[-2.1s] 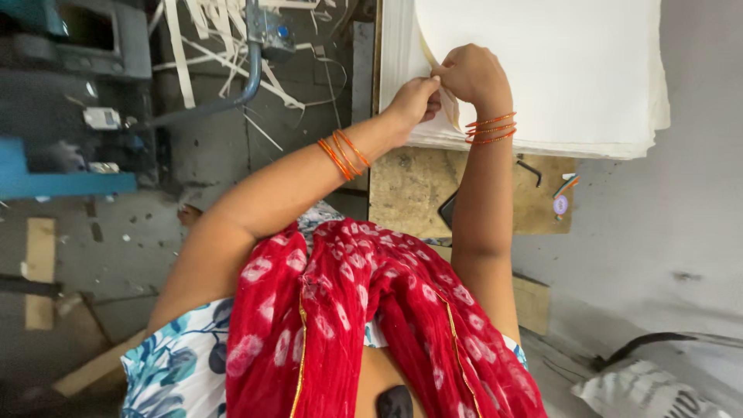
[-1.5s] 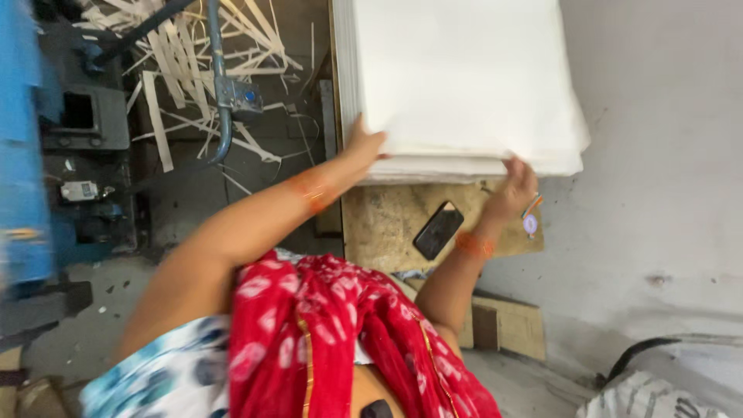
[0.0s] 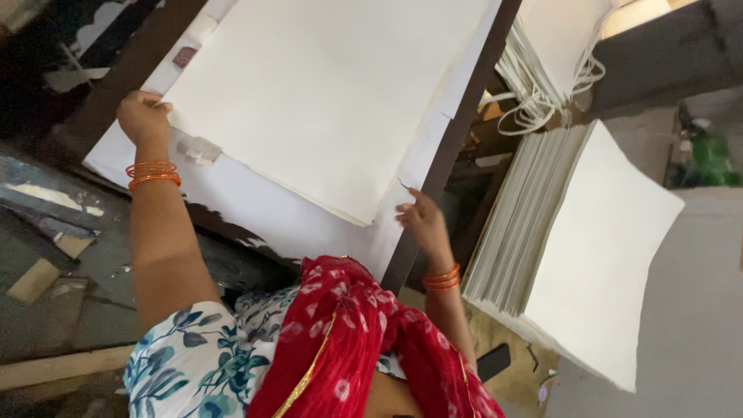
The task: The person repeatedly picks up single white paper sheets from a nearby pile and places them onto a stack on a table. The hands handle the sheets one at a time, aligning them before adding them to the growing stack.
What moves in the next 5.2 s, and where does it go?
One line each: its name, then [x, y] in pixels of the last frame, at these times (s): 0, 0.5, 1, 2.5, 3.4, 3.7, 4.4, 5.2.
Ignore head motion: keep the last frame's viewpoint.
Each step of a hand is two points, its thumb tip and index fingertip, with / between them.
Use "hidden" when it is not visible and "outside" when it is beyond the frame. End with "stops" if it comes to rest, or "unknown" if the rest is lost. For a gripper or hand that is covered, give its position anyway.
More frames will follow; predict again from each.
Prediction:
white paper sheet: [331, 87] hidden hidden [356, 96] hidden hidden hidden hidden
white paper sheet: [604, 250] [598, 310] [582, 304] [490, 175] [350, 102] [292, 142] stops
white paper sheet: hidden hidden hidden [617, 254] [617, 254] [617, 254] [628, 300] [608, 282]
right hand: [410, 206]/[415, 191] [532, 286]/[554, 293] [507, 257]/[525, 264] [522, 301]/[535, 288] [425, 220]/[425, 209] [555, 287]/[570, 293] [529, 292]/[538, 295] [493, 248]/[507, 250]

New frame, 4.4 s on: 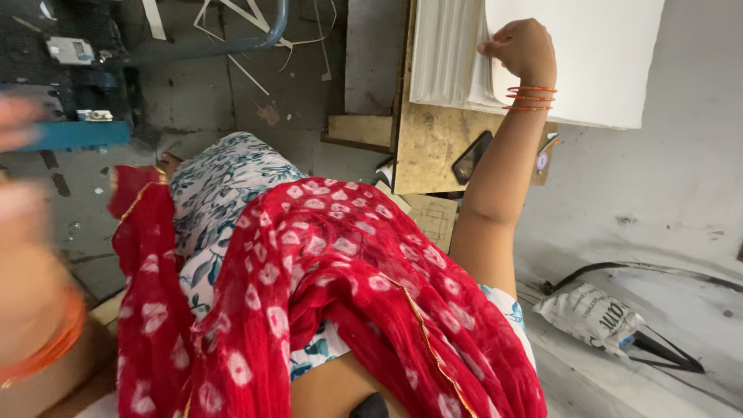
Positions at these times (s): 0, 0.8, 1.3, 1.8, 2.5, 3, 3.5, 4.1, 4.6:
white paper sheet: [575, 58] [512, 34] hidden hidden outside hidden hidden hidden outside
white paper sheet: hidden hidden hidden outside outside outside [599, 33] outside outside
left hand: [98, 141]/[49, 92] [395, 57]/[397, 40] [349, 33]/[363, 10] outside outside unknown
right hand: [484, 50]/[497, 47] [412, 7]/outside [530, 79]/[560, 71] [451, 52]/[460, 24] [268, 3]/outside [497, 22]/[526, 13] [487, 25]/[506, 24] outside [552, 131]/[550, 137]

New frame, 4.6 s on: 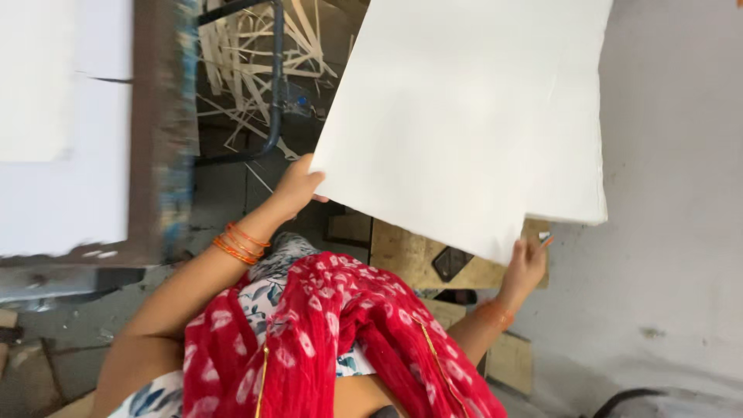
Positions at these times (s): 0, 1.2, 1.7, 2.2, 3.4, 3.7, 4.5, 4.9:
white paper sheet: [447, 116] [130, 20] hidden hidden hidden [60, 112] hidden hidden
white paper sheet: [577, 139] [577, 139] [549, 151] [526, 154] [501, 122] [433, 112] [70, 10] [79, 100]
left hand: [325, 171]/[333, 159] outside unknown
right hand: [519, 238]/[519, 243] [323, 147]/[320, 133] [478, 162]/[500, 157] [456, 153]/[464, 152] [427, 136]/[440, 128] [500, 231]/[505, 223] [282, 131]/[285, 111] [465, 147]/[478, 142]

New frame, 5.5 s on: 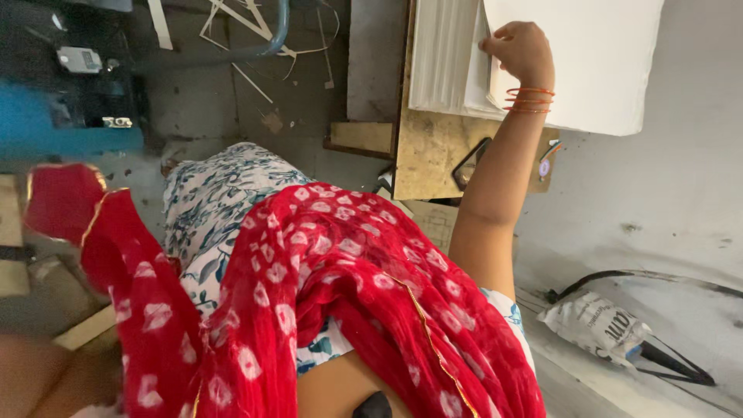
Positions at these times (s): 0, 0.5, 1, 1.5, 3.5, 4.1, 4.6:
white paper sheet: hidden hidden hidden outside [579, 65] [537, 24] [549, 28]
right hand: [486, 45]/[496, 42] [440, 15]/[443, 21] outside [495, 153]/[502, 138] [478, 58]/[500, 62] [422, 24]/[436, 27] [418, 22]/[434, 26]

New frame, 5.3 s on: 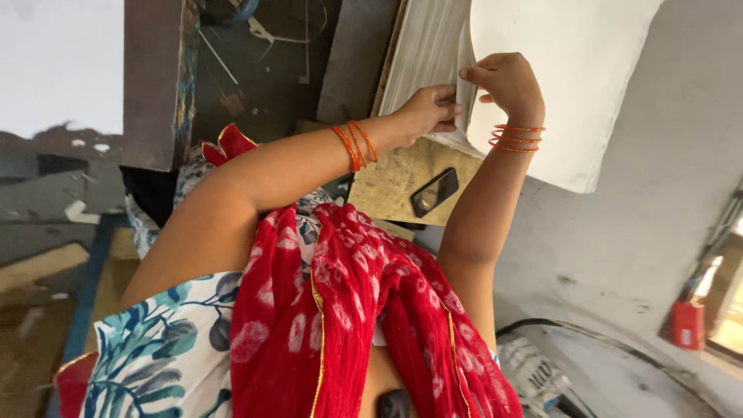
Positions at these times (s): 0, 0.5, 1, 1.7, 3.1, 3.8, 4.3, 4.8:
white paper sheet: [557, 84] [561, 67] [561, 64] [559, 74] outside outside outside hidden
white paper sheet: hidden hidden hidden hidden [656, 84] [656, 84] [569, 88] [574, 136]
left hand: [461, 105]/[463, 94] [468, 107]/[469, 92] [456, 102]/[463, 88] [465, 96]/[461, 97] outside outside unknown
right hand: [465, 71]/[474, 76] [464, 70]/[473, 75] [463, 69]/[473, 78] [468, 67]/[473, 72] [498, 154]/[498, 151] [317, 30]/[327, 3] [455, 104]/[479, 104] [501, 81]/[505, 96]

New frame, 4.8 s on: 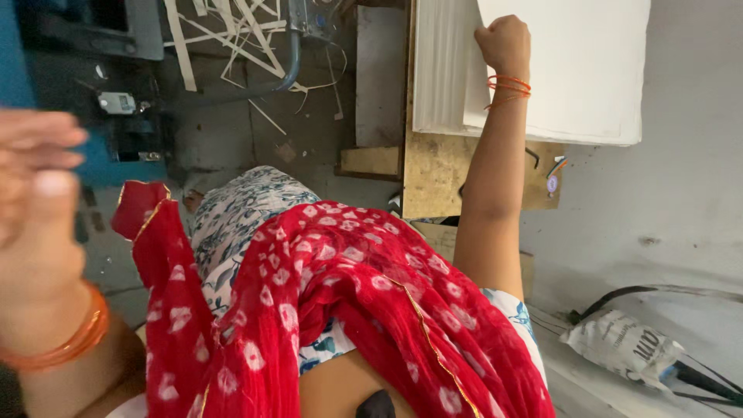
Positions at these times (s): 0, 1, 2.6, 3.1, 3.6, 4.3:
white paper sheet: [569, 67] [514, 29] outside [19, 28] hidden hidden
white paper sheet: hidden hidden outside [575, 17] [560, 68] [521, 63]
right hand: [481, 35]/[491, 49] outside/[429, 22] [265, 33]/[258, 10] [482, 61]/[509, 63] [462, 68]/[483, 61] [414, 51]/[435, 53]

